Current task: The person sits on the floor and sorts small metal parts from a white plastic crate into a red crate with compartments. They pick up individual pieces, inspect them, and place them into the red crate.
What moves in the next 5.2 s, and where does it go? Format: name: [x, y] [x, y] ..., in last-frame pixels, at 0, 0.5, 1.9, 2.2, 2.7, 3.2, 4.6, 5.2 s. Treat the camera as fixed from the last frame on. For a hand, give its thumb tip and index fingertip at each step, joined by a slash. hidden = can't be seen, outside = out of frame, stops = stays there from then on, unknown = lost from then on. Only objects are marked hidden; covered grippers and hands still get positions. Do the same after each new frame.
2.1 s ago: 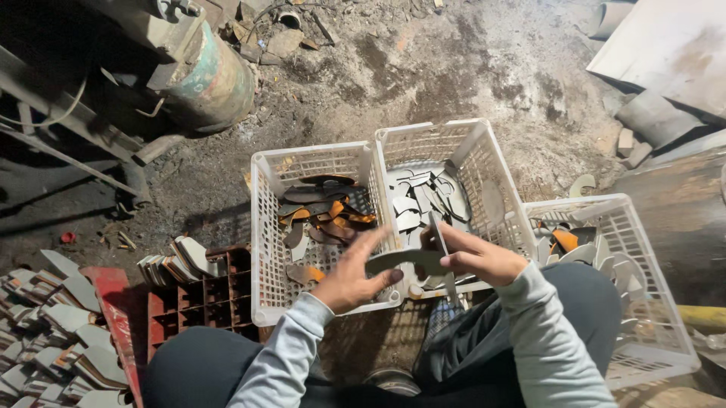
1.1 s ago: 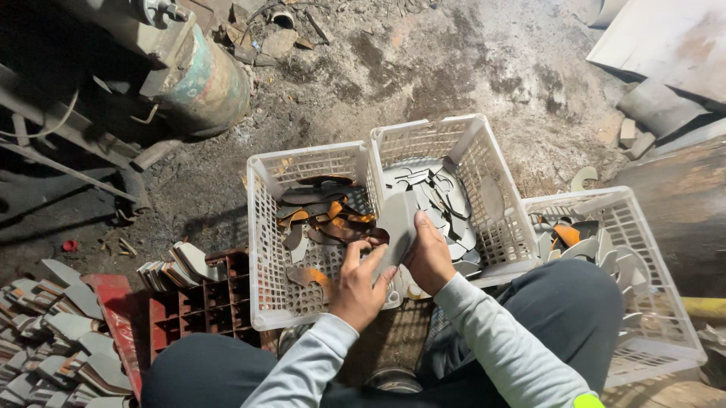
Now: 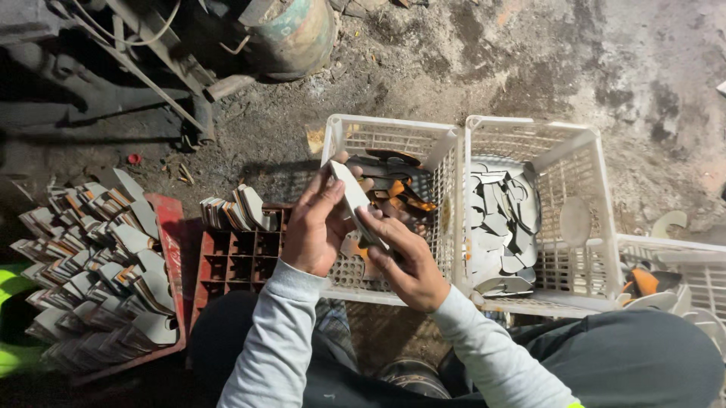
gray curved metal plate: [354, 202] [279, 153] [367, 219] [367, 182] [328, 145] [386, 224] [427, 250] [418, 262]
gray curved metal plate: [357, 202] [310, 196] [329, 200] [335, 200] [331, 192] [364, 219] [399, 235] [395, 243]
rusty curved metal plate: hidden hidden hidden hidden [392, 203] [443, 206] [398, 238] [392, 248]
left hand: [335, 183]/[341, 156] [296, 172]/[294, 142] [312, 177]/[301, 156] [323, 179]/[313, 158] [325, 174]/[315, 154] [350, 191]/[344, 178] [381, 205]/[388, 193] [379, 211]/[385, 196]
right hand: [371, 250]/[360, 210] [352, 230]/[359, 231] [390, 253]/[389, 236] [390, 232]/[394, 231] [396, 202]/[407, 185] [437, 219]/[431, 197] [410, 287]/[407, 235] [403, 303]/[398, 246]

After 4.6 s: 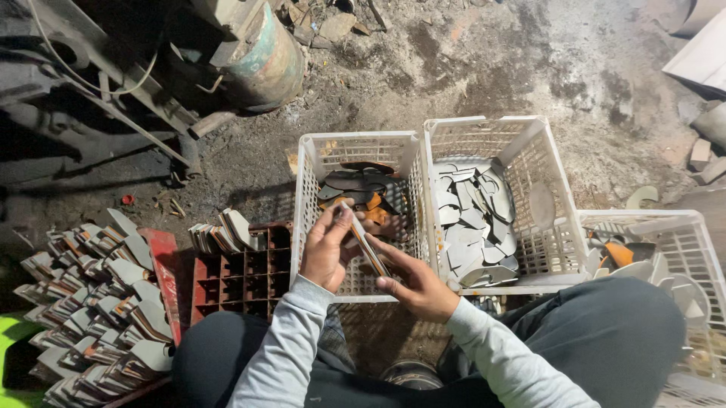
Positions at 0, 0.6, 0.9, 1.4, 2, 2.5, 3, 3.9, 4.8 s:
gray curved metal plate: [362, 239] [358, 248] [351, 245] [226, 210] [241, 220] stops
gray curved metal plate: [366, 238] [362, 246] [354, 244] [229, 210] [243, 221] hidden hidden hidden hidden
rusty curved metal plate: [365, 241] [360, 251] [349, 248] [224, 213] [238, 222] hidden hidden hidden hidden
gray curved metal plate: hidden hidden hidden hidden hidden hidden [461, 240] [466, 204] [393, 206]
left hand: [346, 213]/[354, 202] [343, 218]/[350, 204] [351, 240]/[331, 210] [229, 215]/[213, 193] [250, 229]/[230, 208] [246, 220]/[215, 194] [333, 240]/[323, 214] [421, 250]/[413, 194] [374, 204]/[379, 216]
right hand: [379, 285]/[372, 237] [376, 301]/[364, 248] [377, 301]/[358, 255] [345, 304]/[340, 262] [348, 305]/[344, 264] [354, 310]/[346, 270] [467, 227]/[460, 217] [480, 200]/[472, 193] [435, 194]/[447, 190]

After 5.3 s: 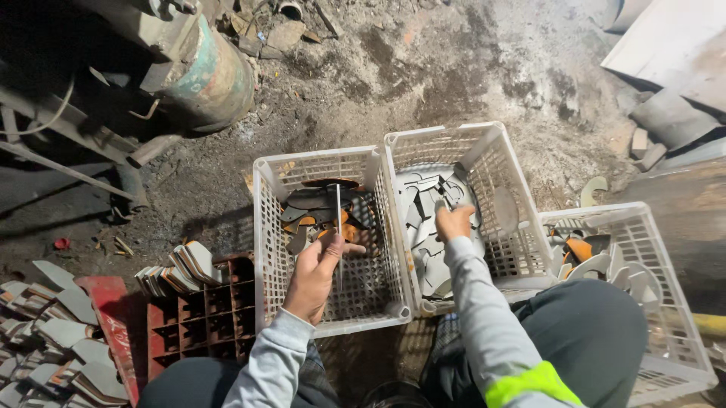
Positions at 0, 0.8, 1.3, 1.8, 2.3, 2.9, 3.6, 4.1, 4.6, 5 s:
gray curved metal plate: [338, 221] [309, 239] [247, 250] [227, 242] [235, 251] [309, 262] [368, 289] [352, 265] [365, 261] [390, 248]
gray curved metal plate: [444, 204] [316, 233] [259, 245] [240, 244] [247, 251] [316, 256] [369, 284] [356, 260] [367, 258] [389, 245]
orange rusty metal plate: hidden hidden [317, 245] [342, 238] [337, 239] [353, 236] [371, 256] [355, 263] [365, 261] [387, 248]
left hand: [338, 235]/[355, 244] [295, 226]/[301, 208] [223, 225]/[225, 204] [217, 225]/[216, 208] [226, 231]/[224, 215] [286, 228]/[286, 224] [342, 254]/[350, 241] [335, 240]/[339, 224] [345, 229]/[354, 212] [371, 208]/[382, 189]
right hand: [441, 206]/[454, 206] [338, 262]/[323, 237] [324, 227]/[311, 220] [338, 242]/[338, 248] [326, 228]/[328, 230] [369, 250]/[366, 249] [387, 284]/[380, 258] [370, 297]/[364, 259] [375, 306]/[369, 256] [391, 304]/[391, 240]

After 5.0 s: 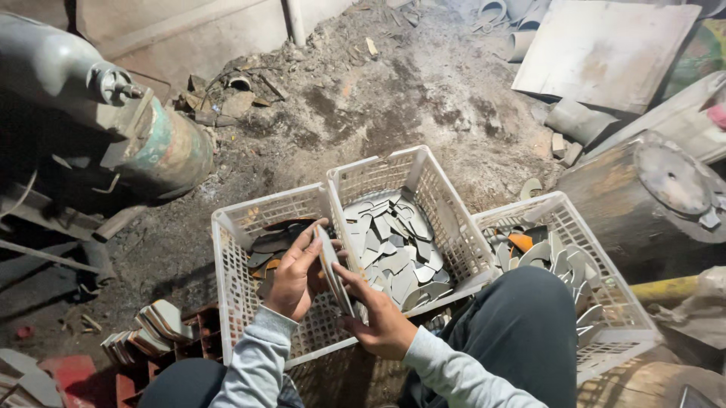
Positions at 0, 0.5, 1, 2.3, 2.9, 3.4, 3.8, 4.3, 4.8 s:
gray curved metal plate: [331, 270] [338, 274] [307, 289] [180, 304] stops
gray curved metal plate: [336, 269] [343, 272] [311, 287] [183, 304] hidden hidden hidden hidden hidden
orange rusty metal plate: [335, 272] [341, 276] [306, 292] [176, 306] hidden hidden hidden hidden hidden
gray curved metal plate: hidden hidden hidden hidden hidden hidden [417, 227] [405, 243] [406, 246]
left hand: [315, 238]/[326, 220] [323, 252]/[330, 230] [306, 296]/[295, 285] [198, 307]/[145, 307] [309, 309]/[300, 287] [320, 293]/[312, 275] [327, 292]/[319, 273] [334, 291]/[325, 271] [373, 281]/[359, 240]
right hand: [344, 324]/[334, 263] [350, 333]/[341, 270] [329, 345]/[314, 298] [334, 345]/[325, 310] [392, 218]/[386, 212] [417, 236]/[435, 212] [424, 226]/[426, 215] [424, 241]/[424, 231] [434, 241]/[435, 234]

